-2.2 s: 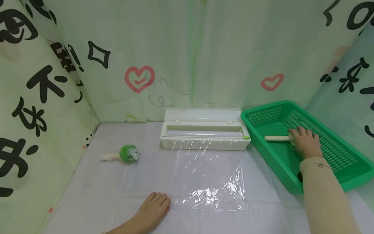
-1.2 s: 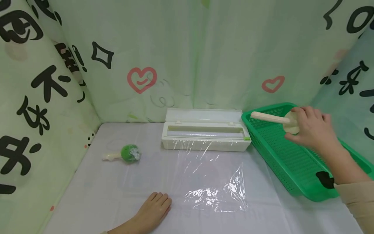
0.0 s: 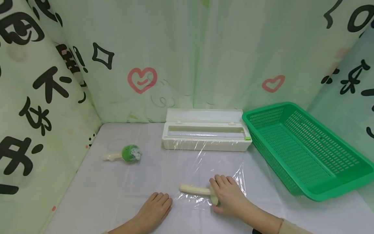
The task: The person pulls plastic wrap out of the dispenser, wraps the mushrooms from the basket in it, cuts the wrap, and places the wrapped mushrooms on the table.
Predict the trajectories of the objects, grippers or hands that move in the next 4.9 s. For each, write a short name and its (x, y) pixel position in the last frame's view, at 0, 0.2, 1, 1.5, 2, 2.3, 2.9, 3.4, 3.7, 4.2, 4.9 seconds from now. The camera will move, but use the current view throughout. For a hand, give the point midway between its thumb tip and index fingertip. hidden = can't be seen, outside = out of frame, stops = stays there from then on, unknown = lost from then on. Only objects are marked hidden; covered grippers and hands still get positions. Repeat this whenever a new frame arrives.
green-capped mushroom with white stem: (206, 192) (207, 192) (209, 191) (209, 191) (209, 191) (209, 187) (208, 177) (207, 171) (206, 168) (206, 165) (206, 165)
clear plastic wrap sheet: (210, 174) (210, 174) (210, 174) (210, 176) (208, 175) (207, 174) (204, 168) (203, 165) (202, 164) stops
left hand: (176, 204) (177, 203) (177, 204) (177, 204) (175, 203) (176, 198) (174, 176) (175, 165) (176, 161) (179, 160) (197, 164)
right hand: (216, 191) (216, 191) (226, 196) (241, 207) (242, 204) (243, 199) (240, 177) (235, 162) (233, 158) (227, 159) (225, 159)

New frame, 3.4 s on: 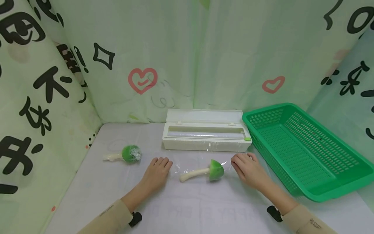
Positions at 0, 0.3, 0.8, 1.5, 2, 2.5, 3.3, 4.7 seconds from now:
green-capped mushroom with white stem: (207, 172) (206, 169) (206, 166) (206, 165) (206, 162) (206, 161) (204, 160) (208, 154)
clear plastic wrap sheet: (203, 165) (202, 164) (200, 163) (202, 162) (205, 160) (204, 159) (200, 157) (202, 151)
left hand: (175, 165) (176, 161) (179, 160) (197, 164) (203, 163) (203, 162) (195, 166) (195, 155)
right hand: (235, 163) (233, 158) (227, 160) (225, 160) (224, 154) (219, 161) (217, 157) (221, 152)

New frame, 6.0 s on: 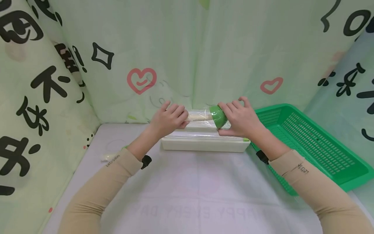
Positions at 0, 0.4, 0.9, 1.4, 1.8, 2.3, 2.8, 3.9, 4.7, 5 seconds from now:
green-capped mushroom with white stem: (210, 117) (211, 111) (212, 106) (213, 109) (211, 141) (207, 173) (204, 180) (202, 174) (202, 170) (203, 167)
clear plastic wrap sheet: (201, 122) (202, 116) (202, 112) (203, 114) (201, 141) (200, 164) (202, 165) (201, 163) (201, 159) (201, 158)
left hand: (190, 114) (189, 108) (188, 103) (187, 106) (185, 136) (186, 170) (187, 180) (190, 172) (198, 169) (198, 167)
right hand: (223, 117) (225, 111) (226, 106) (226, 110) (225, 141) (220, 174) (218, 179) (215, 174) (213, 169) (212, 171)

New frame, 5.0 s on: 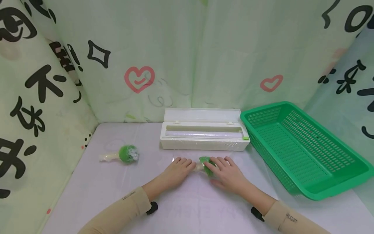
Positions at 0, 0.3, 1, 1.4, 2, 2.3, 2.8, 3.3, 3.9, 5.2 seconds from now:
green-capped mushroom with white stem: (202, 166) (202, 163) (202, 160) stops
left hand: (197, 167) (197, 162) (201, 158) (201, 157) (204, 157) (204, 157) (202, 157) (212, 142) (232, 139) (246, 137)
right hand: (212, 170) (213, 164) (215, 158) (219, 157) (218, 153) (218, 153) (221, 154) (243, 136) (248, 138) (247, 139)

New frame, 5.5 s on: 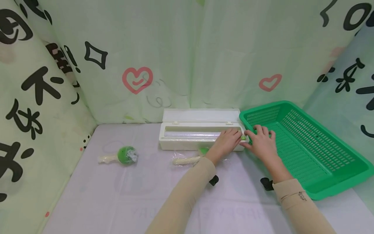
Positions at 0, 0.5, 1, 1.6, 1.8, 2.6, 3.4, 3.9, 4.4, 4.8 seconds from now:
left hand: (245, 137) (239, 137) (243, 137) (243, 136) (243, 137) (239, 137) (228, 138) (197, 137) (177, 136) (171, 136)

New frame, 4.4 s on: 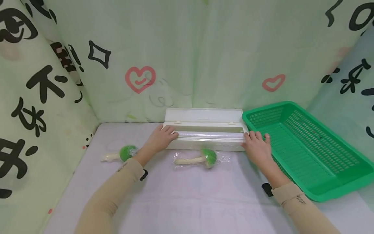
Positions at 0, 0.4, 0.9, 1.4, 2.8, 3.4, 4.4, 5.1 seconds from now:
green-capped mushroom with white stem: (201, 159) (201, 159) (201, 159) (201, 159) (199, 163) (198, 169) stops
clear plastic wrap sheet: (202, 157) (202, 157) (202, 157) (202, 157) (202, 160) (200, 168) stops
left hand: (179, 136) (173, 136) (168, 137) (171, 136) (178, 147) (178, 164) (186, 171) (201, 165)
right hand: (247, 139) (247, 139) (247, 139) (247, 139) (245, 156) (236, 178) (229, 177) (216, 167)

